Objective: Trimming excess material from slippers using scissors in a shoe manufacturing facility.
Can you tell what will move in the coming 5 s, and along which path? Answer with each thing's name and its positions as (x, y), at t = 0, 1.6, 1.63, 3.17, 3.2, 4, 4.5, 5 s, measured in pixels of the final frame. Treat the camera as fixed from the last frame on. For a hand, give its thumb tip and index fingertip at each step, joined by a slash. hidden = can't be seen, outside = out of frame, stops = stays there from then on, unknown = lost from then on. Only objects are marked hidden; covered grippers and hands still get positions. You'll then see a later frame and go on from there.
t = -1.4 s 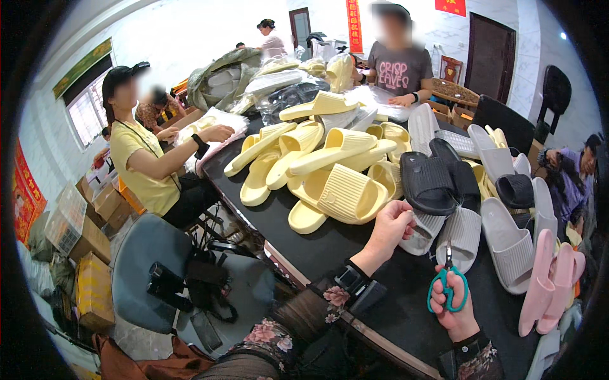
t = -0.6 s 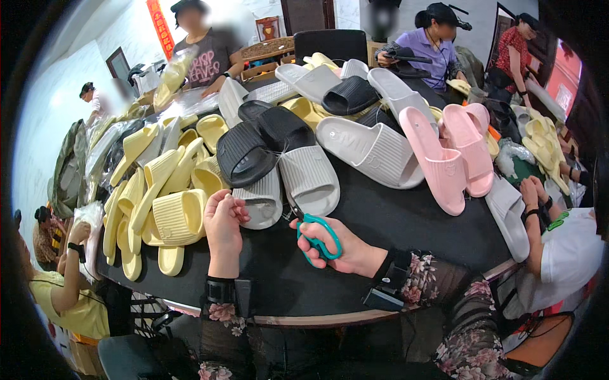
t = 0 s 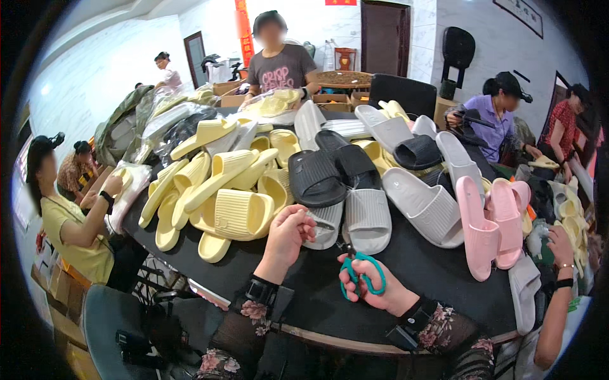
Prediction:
left hand: (299, 211)/(302, 209) (272, 201)/(292, 205) (272, 201)/(292, 205) (280, 203)/(288, 207) stops

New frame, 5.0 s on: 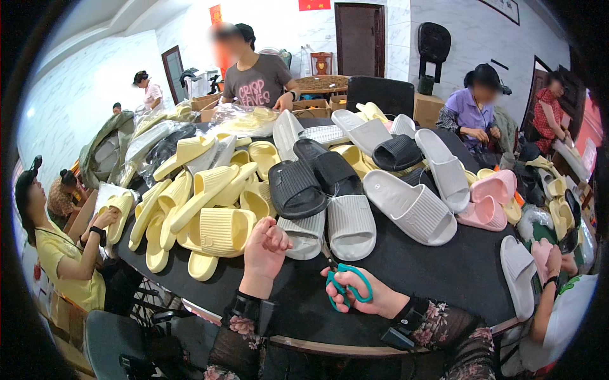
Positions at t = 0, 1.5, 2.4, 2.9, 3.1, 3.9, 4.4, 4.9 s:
teal-handled scissors: (344, 278) (368, 250) (364, 267) (362, 270) (359, 269) (362, 277) (364, 271) (360, 270)
pair of black slippers: (314, 180) (314, 180) (314, 180) (314, 180) (314, 180) (314, 180) (314, 180) (302, 173)
left hand: (262, 219)/(270, 222) (292, 227)/(294, 223) (306, 234)/(313, 227) (310, 244)/(316, 233) (294, 278)/(303, 224) (91, 369)/(71, 222) (315, 288)/(316, 257) (313, 202)/(302, 190)
right hand: (335, 275)/(323, 275) (366, 243)/(353, 241) (358, 262)/(347, 260) (356, 270)/(344, 265) (356, 268)/(344, 264) (365, 262)/(351, 260) (364, 266)/(350, 264) (357, 266)/(344, 265)

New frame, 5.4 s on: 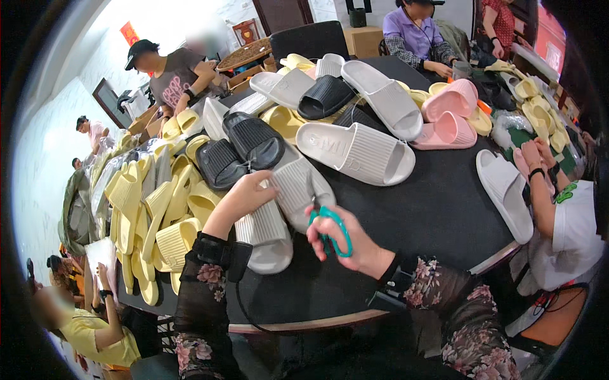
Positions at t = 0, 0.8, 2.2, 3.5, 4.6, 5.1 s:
teal-handled scissors: (324, 222) (374, 168) (328, 188) (298, 261) (297, 262) (297, 256)
pair of light grey slippers: (282, 207) (294, 261) (234, 278) (244, 289) (248, 285) (219, 278)
left hand: (279, 191)/(274, 180) (248, 276)/(248, 242) (250, 291)/(234, 262) (246, 301)/(239, 293) (267, 297)/(247, 276) (238, 299)/(204, 283)
right hand: (318, 220)/(310, 214) (370, 162)/(356, 156) (312, 194)/(312, 170) (294, 264)/(287, 260) (291, 266)/(283, 261) (285, 271)/(272, 247)

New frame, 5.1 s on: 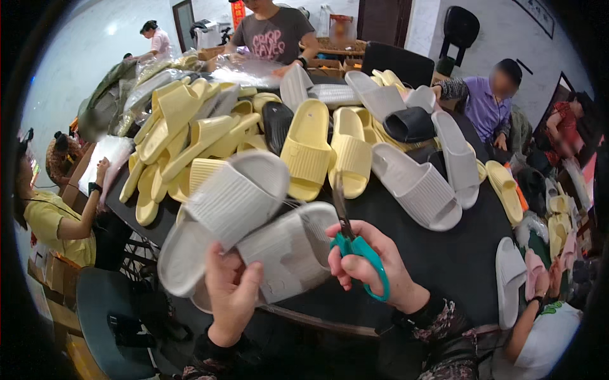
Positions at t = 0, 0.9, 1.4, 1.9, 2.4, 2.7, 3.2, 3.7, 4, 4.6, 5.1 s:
teal-handled scissors: (353, 252) (331, 259) (327, 255) (319, 272) (313, 290) (324, 293) (412, 276) (368, 243) (350, 231) (344, 234) (337, 240)
pair of light grey slippers: (252, 237) (234, 241) (257, 260) (244, 257) (243, 251) (264, 249) (466, 189) (467, 207) stops
left hand: (256, 266)/(225, 234) (243, 282)/(219, 244) (255, 293)/(249, 260) (251, 281)/(244, 256) (248, 280)/(242, 250) (274, 271)/(267, 243) (439, 207)/(466, 181) (344, 204)/(345, 191) (306, 182)/(308, 176) (297, 188)/(300, 182) unknown
right hand: (337, 261)/(328, 233) (324, 273)/(325, 241) (318, 268)/(322, 239) (311, 287)/(303, 261) (304, 300)/(286, 287) (318, 302)/(292, 287) (417, 282)/(367, 257) (369, 236)/(343, 226) (345, 225)/(333, 223) (339, 228)/(330, 229) (331, 238)/(321, 236)

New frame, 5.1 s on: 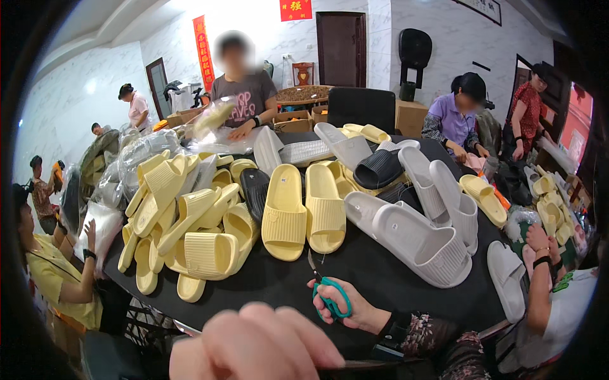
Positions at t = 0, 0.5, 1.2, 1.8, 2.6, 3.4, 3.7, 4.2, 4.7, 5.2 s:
teal-handled scissors: (325, 288) (326, 291) (323, 291) (325, 291) (323, 291) (365, 251) (364, 261) stops
pair of yellow slippers: (304, 210) (304, 210) (304, 210) (304, 210) (304, 210) (304, 210) (302, 210) (304, 212) (310, 239) (312, 239)
left hand: outside outside (185, 377)/outside (186, 367)/outside outside (308, 235)/(307, 227) (307, 255)/(307, 240) (306, 270)/(306, 264) (298, 241)/(297, 224) (319, 251)/(317, 238)
right hand: (319, 287)/(310, 287) (317, 290)/(309, 290) (315, 290)/(307, 289) (316, 290)/(308, 289) (315, 290)/(308, 290) (360, 244)/(350, 244) (363, 255)/(351, 254) (362, 257)/(349, 257) (363, 257)/(351, 255) (364, 257)/(354, 255)

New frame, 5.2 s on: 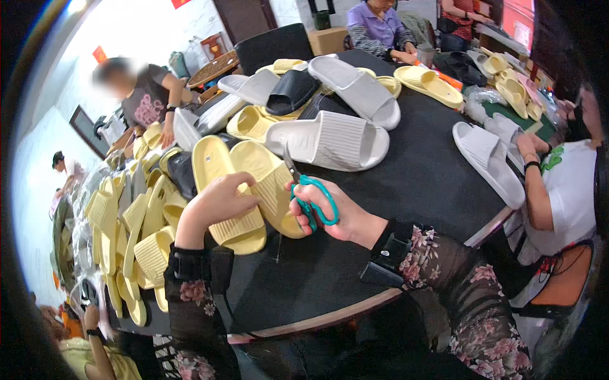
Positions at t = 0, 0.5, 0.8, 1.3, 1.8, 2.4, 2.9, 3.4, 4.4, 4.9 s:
teal-handled scissors: (307, 191) (304, 194) (306, 184) (295, 206) (289, 206) (288, 199) (288, 198) (292, 198) stops
pair of yellow slippers: (249, 192) (264, 248) (247, 227) (208, 184) (247, 198) (270, 222) (275, 219) (277, 216) (272, 232) (270, 237)
left hand: (254, 201)/(250, 189) (263, 245)/(257, 236) (240, 227)/(236, 221) (222, 207)/(198, 192) (237, 218)/(231, 198) (266, 233)/(265, 219) (261, 233)/(265, 219) (263, 232)/(267, 217) (267, 231)/(271, 214) (272, 234)/(280, 212)
right hand: (298, 187)/(290, 190) (296, 190)/(287, 194) (298, 180)/(286, 181) (292, 218)/(291, 191) (284, 218)/(279, 186) (280, 202)/(280, 185) (277, 198)/(276, 192) (280, 200)/(276, 194) (282, 199)/(277, 189) (284, 200)/(279, 194)

